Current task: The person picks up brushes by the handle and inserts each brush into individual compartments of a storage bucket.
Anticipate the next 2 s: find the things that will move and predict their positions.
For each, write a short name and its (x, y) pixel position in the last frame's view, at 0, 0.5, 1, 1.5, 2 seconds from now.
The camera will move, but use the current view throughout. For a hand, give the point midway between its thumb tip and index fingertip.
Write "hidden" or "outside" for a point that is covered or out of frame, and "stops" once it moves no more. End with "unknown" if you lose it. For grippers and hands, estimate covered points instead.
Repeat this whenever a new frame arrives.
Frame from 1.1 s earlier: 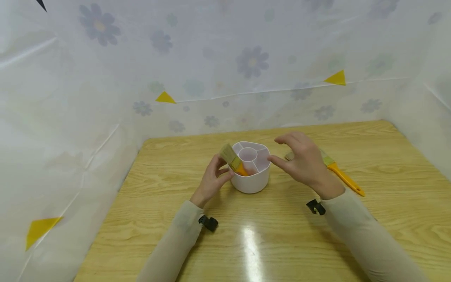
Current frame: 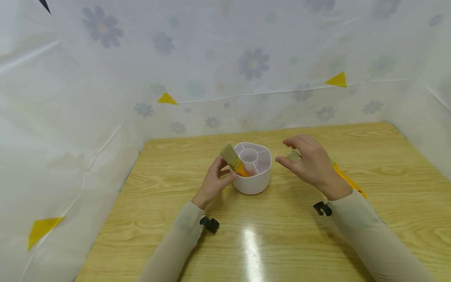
right hand: (282, 153) (283, 153) (287, 153) (289, 154) (291, 155)

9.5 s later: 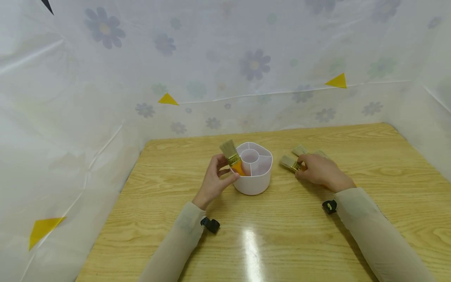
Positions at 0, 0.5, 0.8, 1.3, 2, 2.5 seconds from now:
paintbrush with orange handle: (302, 169) (301, 164) (300, 163) (299, 160) stops
right hand: (299, 168) (298, 164) (297, 163) (297, 160) (294, 157) (293, 156)

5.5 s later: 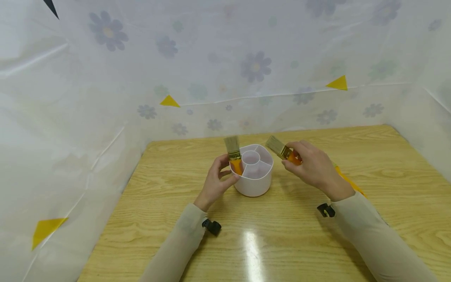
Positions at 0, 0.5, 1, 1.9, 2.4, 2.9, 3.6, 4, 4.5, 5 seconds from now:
paintbrush with orange handle: (292, 157) (291, 158) (287, 158) (282, 159) (280, 161) (278, 160) (277, 160) (274, 159) (269, 157) (266, 156)
right hand: (287, 156) (285, 155) (282, 156) (275, 157) (273, 159) (271, 159) (270, 157) (268, 156) (264, 153) (259, 151)

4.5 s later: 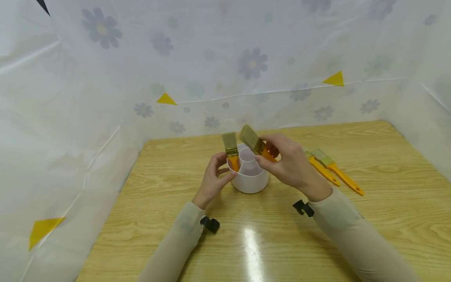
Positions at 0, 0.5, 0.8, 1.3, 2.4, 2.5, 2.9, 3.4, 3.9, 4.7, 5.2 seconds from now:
paintbrush with orange handle: (266, 154) (262, 153) (259, 152) (255, 149) (247, 143) (246, 143) (248, 146) (248, 149) (250, 153) (252, 155) (252, 156)
right hand: (260, 150) (256, 148) (252, 147) (248, 145) (241, 139) (241, 138) (242, 141) (244, 145) (244, 148) stops

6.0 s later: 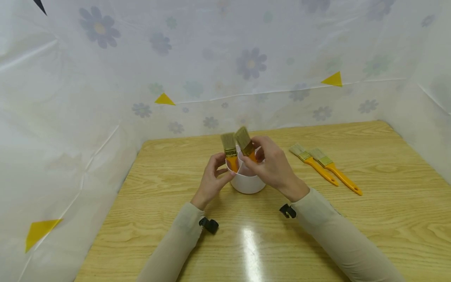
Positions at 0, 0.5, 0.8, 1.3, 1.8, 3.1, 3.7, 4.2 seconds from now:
paintbrush with orange handle: (252, 157) (252, 158) (252, 159) (252, 161) (252, 163) (249, 167) (246, 169) (246, 169)
right hand: (247, 151) (248, 152) (249, 153) (248, 156) (247, 159) (248, 165) (245, 169) (245, 169)

